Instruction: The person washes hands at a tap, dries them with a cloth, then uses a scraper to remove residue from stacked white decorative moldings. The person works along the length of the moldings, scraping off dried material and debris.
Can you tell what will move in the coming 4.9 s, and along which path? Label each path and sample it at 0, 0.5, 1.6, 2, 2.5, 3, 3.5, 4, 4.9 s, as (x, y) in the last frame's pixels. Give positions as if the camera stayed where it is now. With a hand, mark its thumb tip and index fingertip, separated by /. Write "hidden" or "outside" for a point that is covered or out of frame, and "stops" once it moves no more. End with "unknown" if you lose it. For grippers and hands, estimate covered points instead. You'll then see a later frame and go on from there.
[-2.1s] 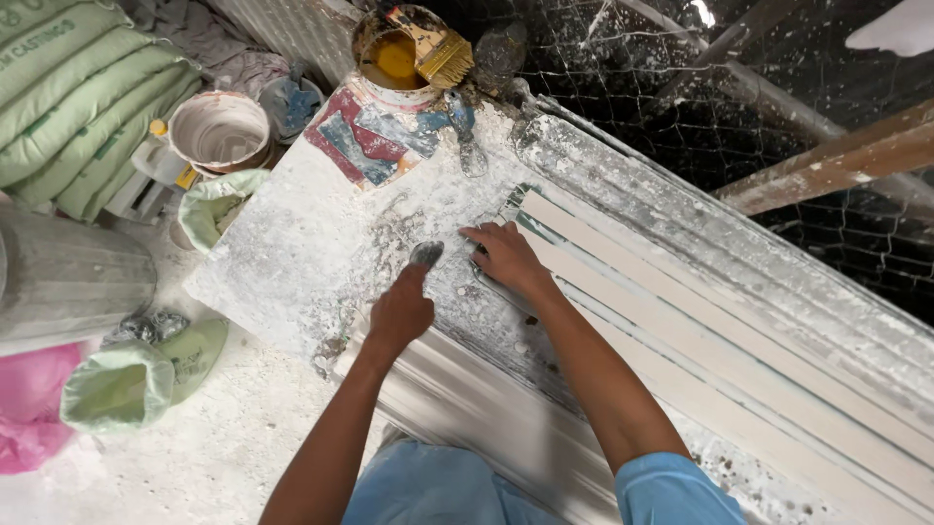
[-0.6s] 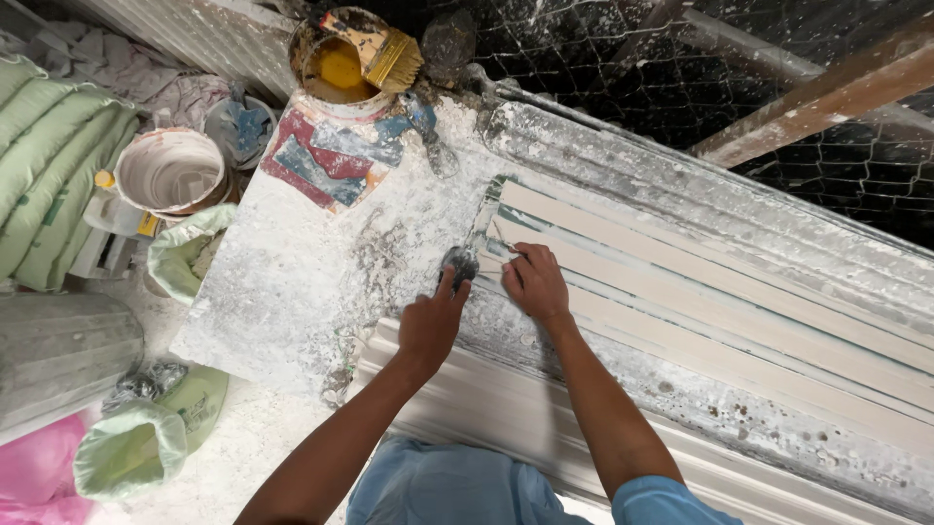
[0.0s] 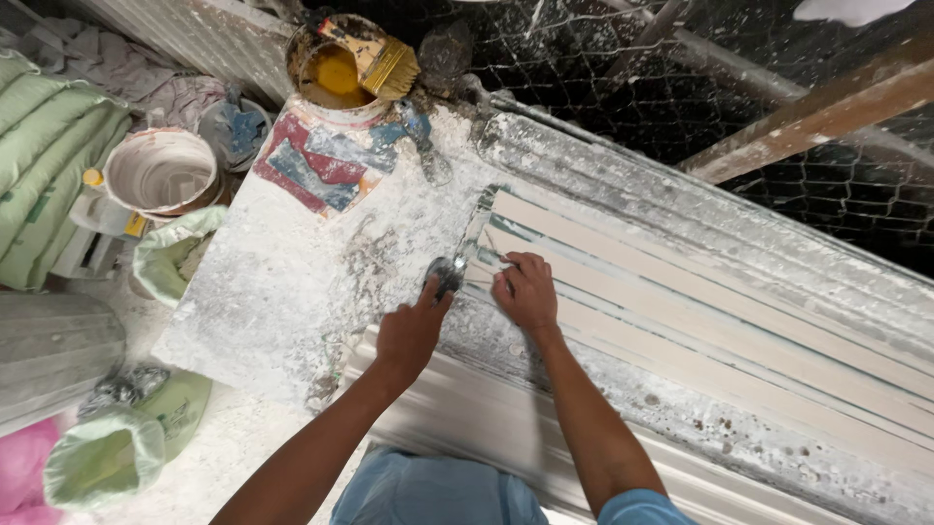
metal scraper with purple and yellow handle: (439, 283) (444, 274) (442, 268) (442, 268) (444, 265) (460, 243) (462, 240) (469, 233) (469, 230)
left hand: (425, 323)/(449, 289) (434, 312)/(456, 277) (427, 298)/(451, 275) (429, 305)/(450, 274) (443, 286)/(460, 261) (448, 277)/(465, 254) (452, 271)/(471, 244) (458, 266)/(477, 240) (464, 263)/(475, 233)
right hand: (499, 277)/(505, 280) (498, 277)/(504, 279) (497, 276)/(502, 277) (496, 275)/(502, 277) (498, 275)/(502, 277) (480, 223)/(494, 200) (507, 216)/(513, 223) (515, 216)/(514, 223) (515, 229)/(517, 229)

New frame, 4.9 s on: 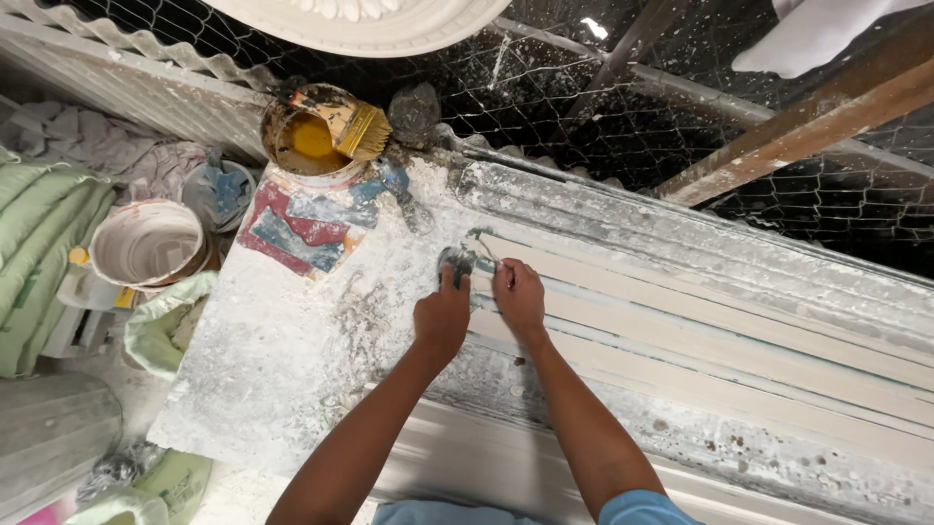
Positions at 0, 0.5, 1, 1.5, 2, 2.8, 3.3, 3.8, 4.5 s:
metal scraper with purple and yellow handle: (454, 271) (457, 264) (458, 246) (464, 245) (469, 244) (453, 298) (456, 300) (448, 275) (437, 319)
left hand: (453, 306)/(461, 274) (460, 295)/(467, 263) (462, 271)/(471, 250) (465, 265)/(474, 250) (479, 263)/(477, 255) (444, 333)/(454, 300) (454, 324)/(456, 289) (447, 310)/(446, 278) (432, 356)/(443, 318)

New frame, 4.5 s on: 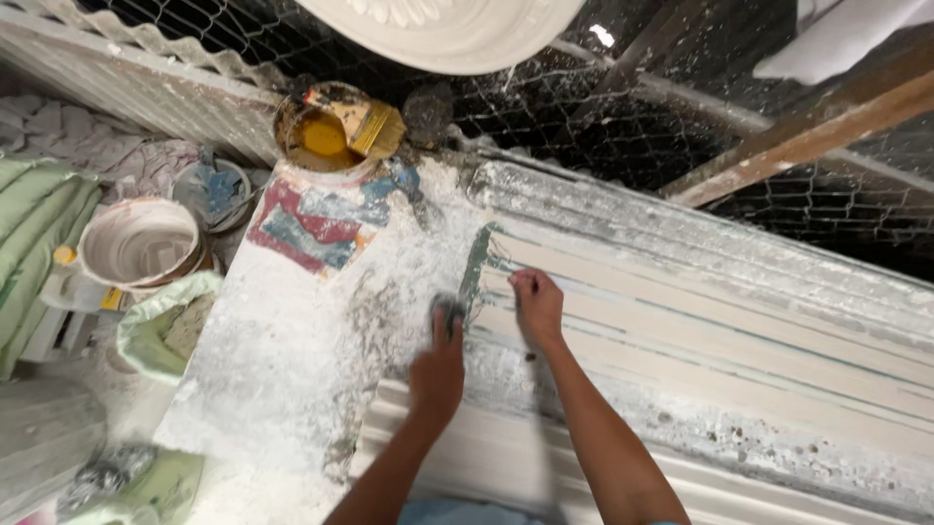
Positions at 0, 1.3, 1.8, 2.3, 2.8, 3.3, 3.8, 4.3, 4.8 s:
metal scraper with purple and yellow handle: (445, 321) (520, 367) (545, 363) (525, 347) (517, 346) (520, 344) (532, 349) (520, 342) (501, 336)
left hand: (441, 357)/(451, 320) (518, 380)/(527, 390) (547, 380)/(537, 345) (517, 351)/(510, 323) (514, 354)/(506, 326) (507, 351)/(498, 324) (509, 345)/(496, 321) (507, 343)/(485, 319) (493, 341)/(473, 315)
right hand: (515, 277)/(516, 276) (532, 424)/(528, 394) (557, 387)/(555, 357) (540, 367)/(535, 342) (537, 368)/(530, 343) (534, 364)/(527, 340) (541, 365)/(533, 341) (532, 358)/(523, 336) (516, 352)/(507, 331)

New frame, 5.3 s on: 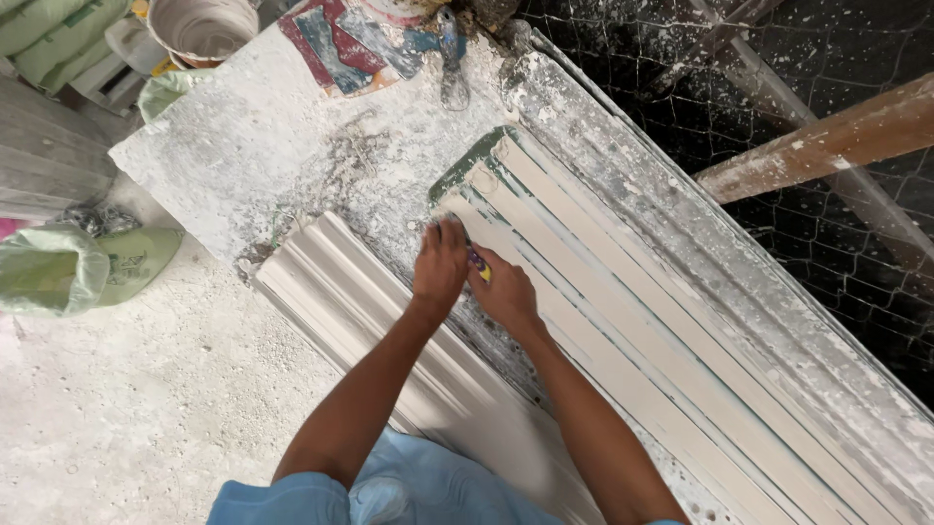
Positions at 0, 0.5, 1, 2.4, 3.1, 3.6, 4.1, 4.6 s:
metal scraper with purple and yellow handle: (468, 251) (491, 274) (485, 274) (471, 241) (495, 275) (423, 260) (468, 260) (470, 251)
left hand: (463, 264)/(455, 224) (481, 279)/(476, 243) (469, 267)/(464, 235) (473, 255)/(464, 219) (488, 287)/(471, 268) (433, 260)/(433, 252) (443, 270)/(473, 259) (446, 255)/(476, 274)
right hand: (473, 272)/(477, 251) (494, 297)/(498, 274) (482, 290)/(487, 264) (479, 266)/(485, 245) (493, 323)/(509, 293) (558, 387)/(559, 377) (554, 455)/(563, 437) (551, 458)/(565, 449)

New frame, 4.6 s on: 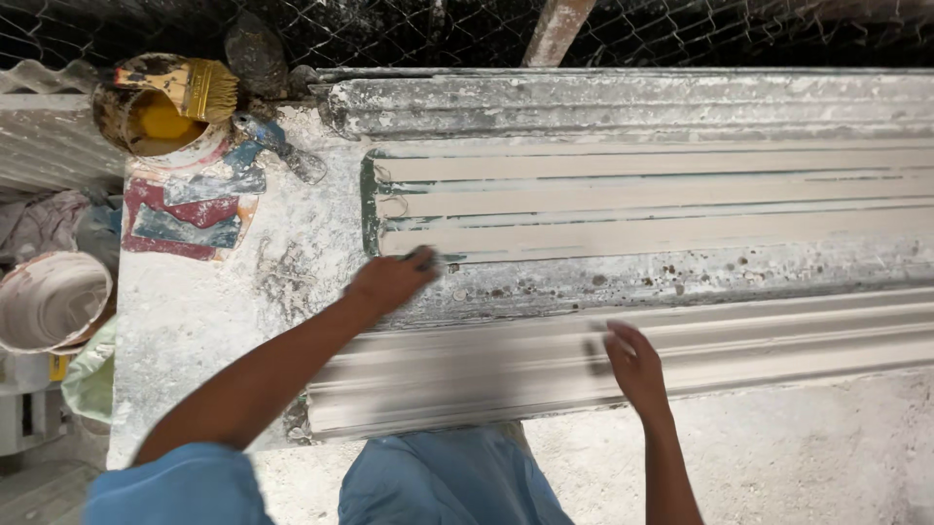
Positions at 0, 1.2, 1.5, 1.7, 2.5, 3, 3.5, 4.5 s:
metal scraper with purple and yellow handle: (416, 262) (414, 267) (463, 257) (417, 263) (419, 266) (434, 262) (430, 260) (441, 269)
left hand: (404, 282)/(437, 273) (414, 281)/(447, 276) (456, 275)/(476, 270) (405, 278)/(437, 274) (406, 285)/(436, 275) (429, 281)/(456, 273) (439, 276)/(464, 272) (447, 285)/(470, 281)
right hand: (607, 336)/(610, 321) (569, 285)/(611, 240) stops

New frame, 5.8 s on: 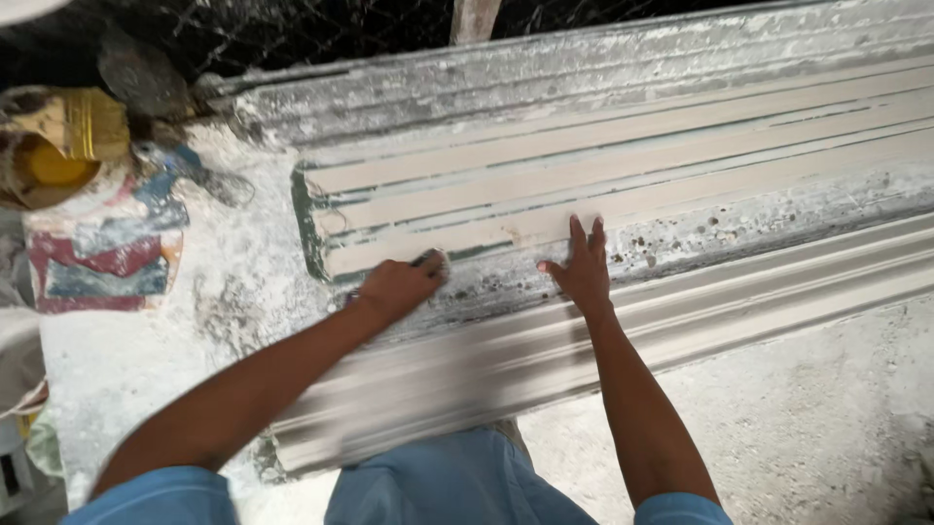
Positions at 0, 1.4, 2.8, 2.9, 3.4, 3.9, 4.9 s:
metal scraper with purple and yellow handle: (419, 268) (458, 260) (388, 282) (364, 290) (368, 312) (450, 278) (463, 266)
left hand: (423, 286)/(442, 276) (454, 270)/(482, 265) (378, 292)/(423, 276) (364, 294)/(408, 280) (376, 322)/(388, 298) (450, 288)/(458, 269) (466, 279)/(500, 267)
right hand: (535, 266)/(576, 215) (559, 263)/(598, 207) (646, 217)/(665, 174) stops

